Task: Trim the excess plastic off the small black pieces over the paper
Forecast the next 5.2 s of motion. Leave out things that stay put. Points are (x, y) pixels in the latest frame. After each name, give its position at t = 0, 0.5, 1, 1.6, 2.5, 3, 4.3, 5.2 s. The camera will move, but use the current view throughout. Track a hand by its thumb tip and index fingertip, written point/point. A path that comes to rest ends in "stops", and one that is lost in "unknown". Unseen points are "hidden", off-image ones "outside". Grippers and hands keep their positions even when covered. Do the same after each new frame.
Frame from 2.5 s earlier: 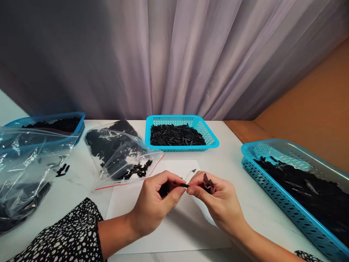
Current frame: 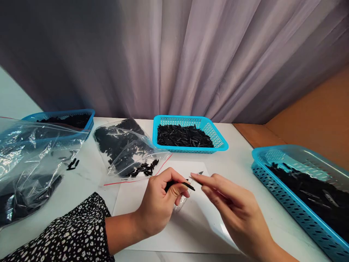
pink thread snips: (210, 189) (218, 195) (217, 185) (216, 177) (231, 187) stops
small black plastic piece: hidden hidden hidden (180, 174) (188, 182) (189, 182) (193, 188) hidden
handful of small black plastic pieces: (169, 186) (171, 188) (170, 182) (168, 176) (171, 182) (171, 182) (173, 189) (166, 184)
left hand: (188, 181)/(186, 188) (192, 183)/(186, 193) (182, 172)/(180, 169) (180, 173)/(179, 167) (187, 178)/(185, 174) (188, 178)/(186, 175) (191, 186)/(190, 180) (175, 164)/(178, 148)
right hand: (205, 186)/(190, 176) (194, 190)/(186, 184) unknown

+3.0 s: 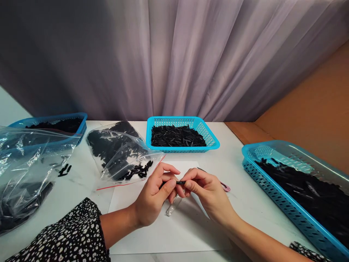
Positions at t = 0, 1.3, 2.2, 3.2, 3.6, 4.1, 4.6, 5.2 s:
small black plastic piece: (181, 183) (184, 189) hidden (172, 173) (174, 174) (177, 180) stops
handful of small black plastic pieces: (163, 184) (165, 191) (159, 186) (154, 175) (155, 176) (156, 179) stops
left hand: (179, 179)/(177, 176) (182, 186)/(181, 180) (167, 166)/(170, 149) (171, 170)/(172, 170) (173, 171)/(174, 171) (177, 176)/(176, 178) (180, 177)/(177, 181) (180, 178)/(176, 183)
right hand: (183, 180)/(183, 185) (184, 184)/(183, 192) (188, 169)/(188, 170) (187, 173)/(182, 179) (177, 179)/(175, 176) (179, 179)/(179, 184) (181, 179)/(183, 188) (182, 178)/(188, 193)

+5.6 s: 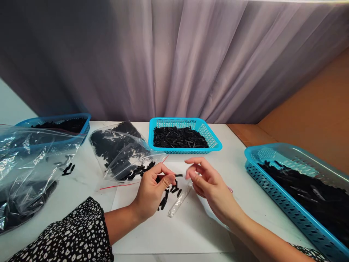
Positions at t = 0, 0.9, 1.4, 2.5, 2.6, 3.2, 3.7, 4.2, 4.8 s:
craft knife with white wrapped handle: (181, 199) (181, 199) (181, 199) (198, 206) (224, 168) (220, 214) (218, 216) (211, 235) (221, 214)
small black plastic piece: (178, 175) (179, 180) (179, 181) (171, 169) (171, 170) (175, 177) stops
left hand: (177, 172)/(172, 181) (177, 174)/(173, 185) (174, 174)/(175, 189) (175, 169)/(168, 171) (176, 170)/(169, 172) (179, 174)/(173, 172) (180, 177)/(173, 174) stops
right hand: (190, 168)/(187, 171) (180, 181)/(180, 185) (180, 183)/(179, 185) (206, 190)/(206, 202) (210, 180)/(212, 188) (189, 187)/(187, 192) (191, 189)/(187, 196) (189, 193)/(183, 202) (195, 187)/(191, 198)

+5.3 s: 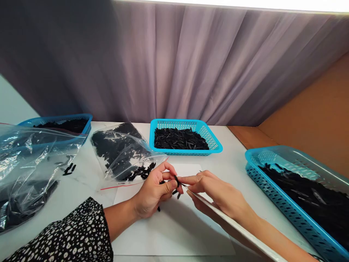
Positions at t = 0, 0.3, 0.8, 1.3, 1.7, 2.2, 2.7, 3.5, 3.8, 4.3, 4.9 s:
craft knife with white wrapped handle: (225, 217) (219, 219) (212, 231) (225, 217) (224, 217) (212, 239) (213, 212) hidden hidden hidden (213, 213)
handful of small black plastic pieces: hidden hidden hidden hidden hidden hidden (163, 184) (163, 183) (165, 184) (169, 177) (164, 175)
left hand: (182, 179)/(174, 176) (182, 180)/(174, 178) (183, 181)/(174, 178) (182, 180)/(173, 178) (183, 180)/(174, 178) (183, 181)/(173, 179) (184, 181)/(175, 182) (181, 181)/(176, 180) (180, 185)/(176, 182) (182, 178)/(177, 173) (176, 173)/(178, 164)
right hand: (193, 191)/(193, 201) (191, 189)/(190, 200) (193, 191)/(187, 199) (197, 191)/(191, 203) (197, 190)/(189, 201) (192, 194)/(184, 204) (197, 178)/(189, 181) (187, 179)/(184, 178) (184, 184)/(180, 185) (185, 182)/(181, 183) (186, 179)/(182, 178)

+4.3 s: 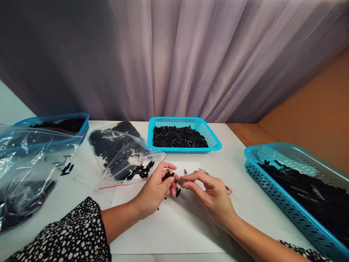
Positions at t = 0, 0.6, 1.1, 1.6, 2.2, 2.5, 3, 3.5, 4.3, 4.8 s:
handful of small black plastic pieces: (167, 176) (162, 173) (166, 179) (166, 180) (164, 178) (164, 178) (162, 178) (164, 180) (165, 180) (168, 187)
left hand: (180, 177)/(175, 172) (174, 172)/(176, 163) (181, 177)/(181, 173) (181, 178)/(177, 172) (181, 175)/(174, 178) (181, 175)/(174, 178) (175, 177)/(175, 173) (179, 176)/(177, 174) (179, 179)/(179, 180) (173, 182)/(175, 190)
right hand: (183, 180)/(180, 182) (184, 177)/(180, 177) (183, 181)/(180, 182) (188, 180)/(187, 181) (182, 178)/(179, 177) (182, 179)/(179, 176) (185, 174)/(182, 174) (187, 172)/(183, 173) (187, 173)/(185, 178) (183, 176)/(189, 189)

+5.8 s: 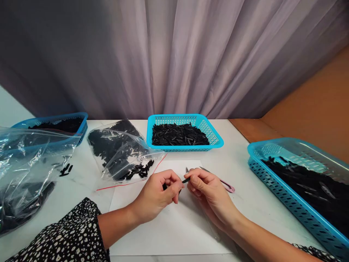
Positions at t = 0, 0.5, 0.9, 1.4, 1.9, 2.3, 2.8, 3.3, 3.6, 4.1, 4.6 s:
small black plastic piece: hidden hidden (179, 179) (180, 181) (180, 182) (180, 186) (181, 188) (178, 180) (176, 176) (181, 178) (191, 167)
handful of small black plastic pieces: (165, 186) (163, 181) (161, 177) (161, 178) (161, 182) (162, 183) (163, 182) (160, 178) (158, 176) (163, 190) (164, 172)
left hand: (184, 182)/(181, 189) (185, 178)/(183, 192) (182, 174)/(178, 178) (182, 179)/(177, 180) (183, 183)/(180, 184) (183, 183)/(182, 186) (185, 183)/(180, 187) (180, 175)/(176, 178) (179, 173)/(174, 175) (175, 168)/(174, 172) (176, 173)/(176, 167)
right hand: (189, 174)/(184, 179) (186, 177)/(182, 185) (182, 184)/(188, 184) (185, 181)/(185, 185) (185, 181)/(185, 186) (183, 186)/(185, 191) (182, 191)/(189, 198) (192, 182)/(188, 183) (189, 178)/(195, 185) (186, 177)/(185, 183) (192, 165)/(196, 172)

